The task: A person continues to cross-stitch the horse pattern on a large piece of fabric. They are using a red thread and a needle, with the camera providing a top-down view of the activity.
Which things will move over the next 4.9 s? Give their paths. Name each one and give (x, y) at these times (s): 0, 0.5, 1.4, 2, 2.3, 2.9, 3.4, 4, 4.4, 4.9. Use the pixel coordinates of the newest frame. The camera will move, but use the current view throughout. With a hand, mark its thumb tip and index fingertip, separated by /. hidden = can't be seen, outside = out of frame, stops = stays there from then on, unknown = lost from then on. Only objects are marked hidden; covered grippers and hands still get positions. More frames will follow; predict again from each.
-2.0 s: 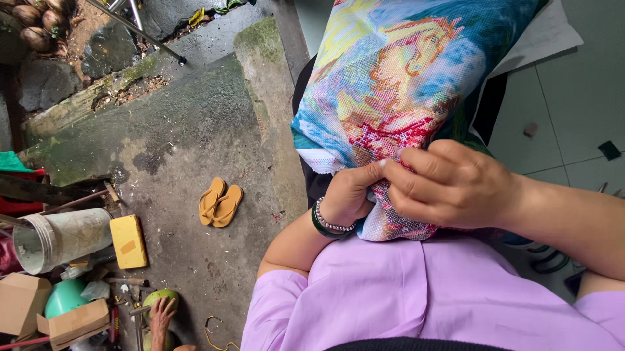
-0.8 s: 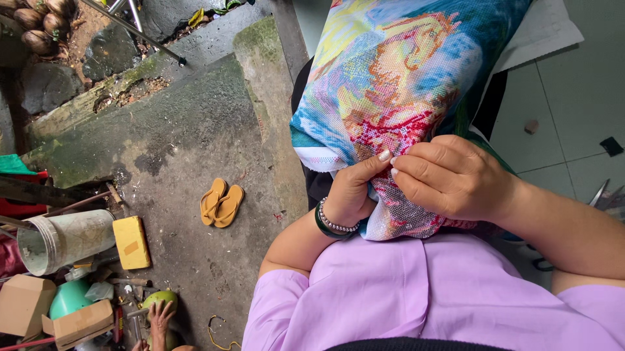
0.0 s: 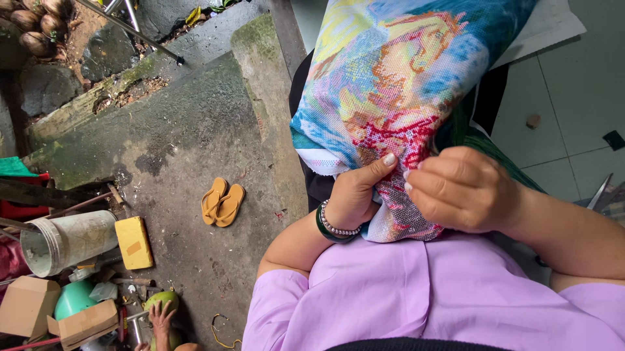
sewing needle: hidden hidden hidden hidden hidden hidden hidden (427, 164) (414, 167) (414, 167)
red embroidery thread: hidden hidden hidden hidden hidden (423, 205) (472, 263) hidden hidden hidden
right hand: (417, 198)/(412, 195) (415, 193)/(419, 195) (411, 202)/(420, 204) (415, 195)/(414, 190) (394, 224)/(403, 219) (437, 249)/(423, 244) outside/(573, 338) (454, 176)/(436, 167) (433, 171)/(420, 164) (436, 175)/(420, 164)

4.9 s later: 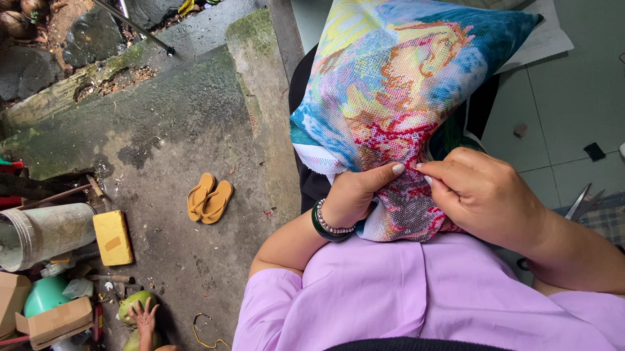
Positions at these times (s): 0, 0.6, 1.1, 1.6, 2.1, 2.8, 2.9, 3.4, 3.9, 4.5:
red embroidery thread: hidden hidden hidden hidden hidden hidden hidden (476, 167) (458, 117) hidden
left hand: (401, 165)/(406, 152) (398, 167)/(401, 151) (400, 170)/(407, 155) (400, 171)/(406, 155) (408, 173)/(407, 158) (395, 176)/(400, 170) (395, 180)/(406, 164) (387, 165)/(394, 160) (382, 161)/(389, 147) (390, 169)/(393, 152)
right hand: (434, 177)/(419, 166) (432, 168)/(414, 166) (432, 165)/(416, 167) (423, 165)/(415, 167) (414, 171)/(411, 171) (407, 181)/(402, 185) (397, 218)/(398, 219) (601, 201)/(563, 228) (532, 119)/(516, 128) (427, 176)/(408, 164)

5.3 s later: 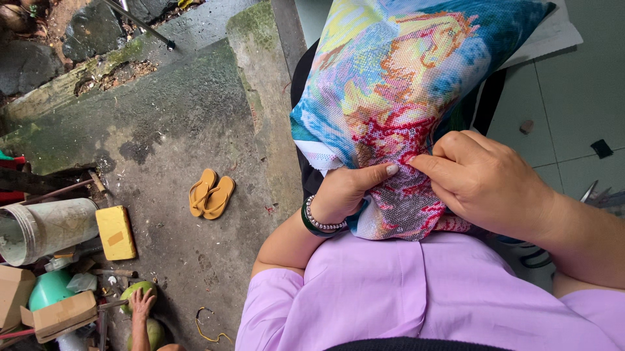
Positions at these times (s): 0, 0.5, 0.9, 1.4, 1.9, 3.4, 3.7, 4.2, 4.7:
sewing needle: (404, 163) (407, 161) (407, 162) (408, 162) (405, 165) (417, 164) (420, 159) stops
left hand: (396, 166)/(400, 145) (397, 168)/(406, 151) (397, 169)/(402, 144) (399, 169)/(407, 152) (396, 165)/(400, 144) (401, 170)/(408, 160) (401, 169)/(408, 161) (400, 166)/(405, 160) (401, 166)/(408, 155)
right hand: (433, 172)/(414, 160) (431, 149)/(409, 157) (432, 149)/(407, 160) (428, 150)/(408, 160) (423, 164)/(409, 158) (427, 155)/(435, 150) (429, 147)/(438, 141) (439, 159)/(453, 154) (435, 159)/(448, 155)

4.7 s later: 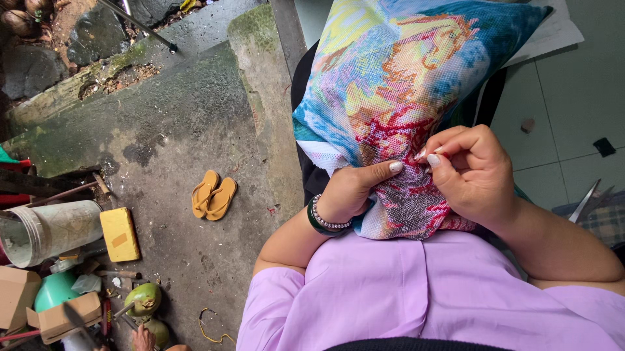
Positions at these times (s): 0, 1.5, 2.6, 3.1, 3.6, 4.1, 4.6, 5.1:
red embroidery thread: hidden (422, 163) hidden (454, 233) (497, 235) hidden hidden hidden
left hand: (399, 165)/(407, 154) (406, 171)/(413, 156) (399, 159)/(399, 144) (394, 150)/(400, 138) (394, 149)/(399, 136) (402, 161)/(408, 153) stops
right hand: (433, 157)/(446, 153) (425, 148)/(436, 143) (404, 173)/(397, 174) (503, 304)/(483, 300) (561, 289)/(539, 284) (451, 172)/(440, 161) (440, 171)/(420, 160) (439, 168)/(416, 160)

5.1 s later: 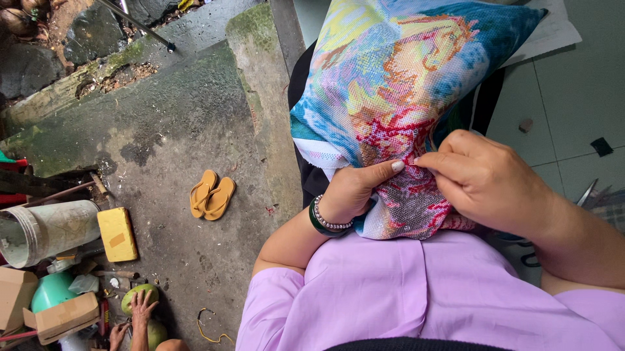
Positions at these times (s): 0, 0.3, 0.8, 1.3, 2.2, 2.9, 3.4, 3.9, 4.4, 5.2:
sewing needle: (412, 163) (413, 164) (416, 167) hidden hidden (415, 160) (413, 160) (398, 147) stops
left hand: (401, 163)/(406, 151) (399, 164)/(403, 160) (402, 167)/(409, 158) (403, 168)/(406, 164) (401, 161)/(407, 150) (401, 160)/(408, 152) (401, 160)/(408, 150) (396, 161)/(403, 148) (404, 177)/(411, 160) (404, 179)/(403, 156)
right hand: (439, 168)/(416, 160) (439, 161)/(416, 160) (428, 163)/(418, 161) (420, 181)/(412, 177) (479, 131)/(470, 130) (442, 168)/(423, 157) (442, 171)/(422, 160) (399, 149)/(389, 143) stops

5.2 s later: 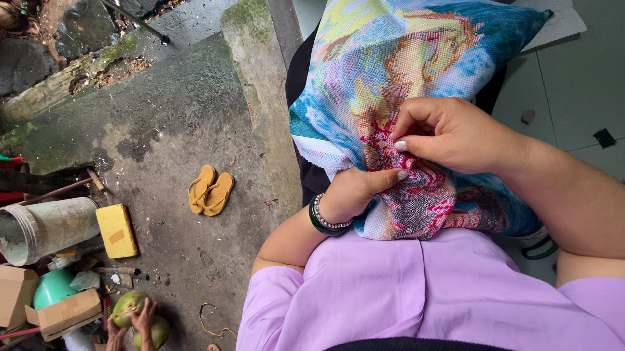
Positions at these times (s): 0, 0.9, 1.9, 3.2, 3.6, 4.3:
sewing needle: (397, 142) (404, 152) hidden (417, 162) (416, 162) (413, 165)
left hand: (404, 174)/(403, 150) (397, 162)/(402, 149) (390, 144)/(399, 130) (401, 160)/(406, 147) (403, 160)/(408, 145) (402, 162)/(410, 143)
right hand: (398, 145)/(391, 139) (421, 167)/(403, 154) (451, 257)/(438, 254) (442, 171)/(423, 161) (441, 175)/(422, 162) (443, 173)/(417, 165)

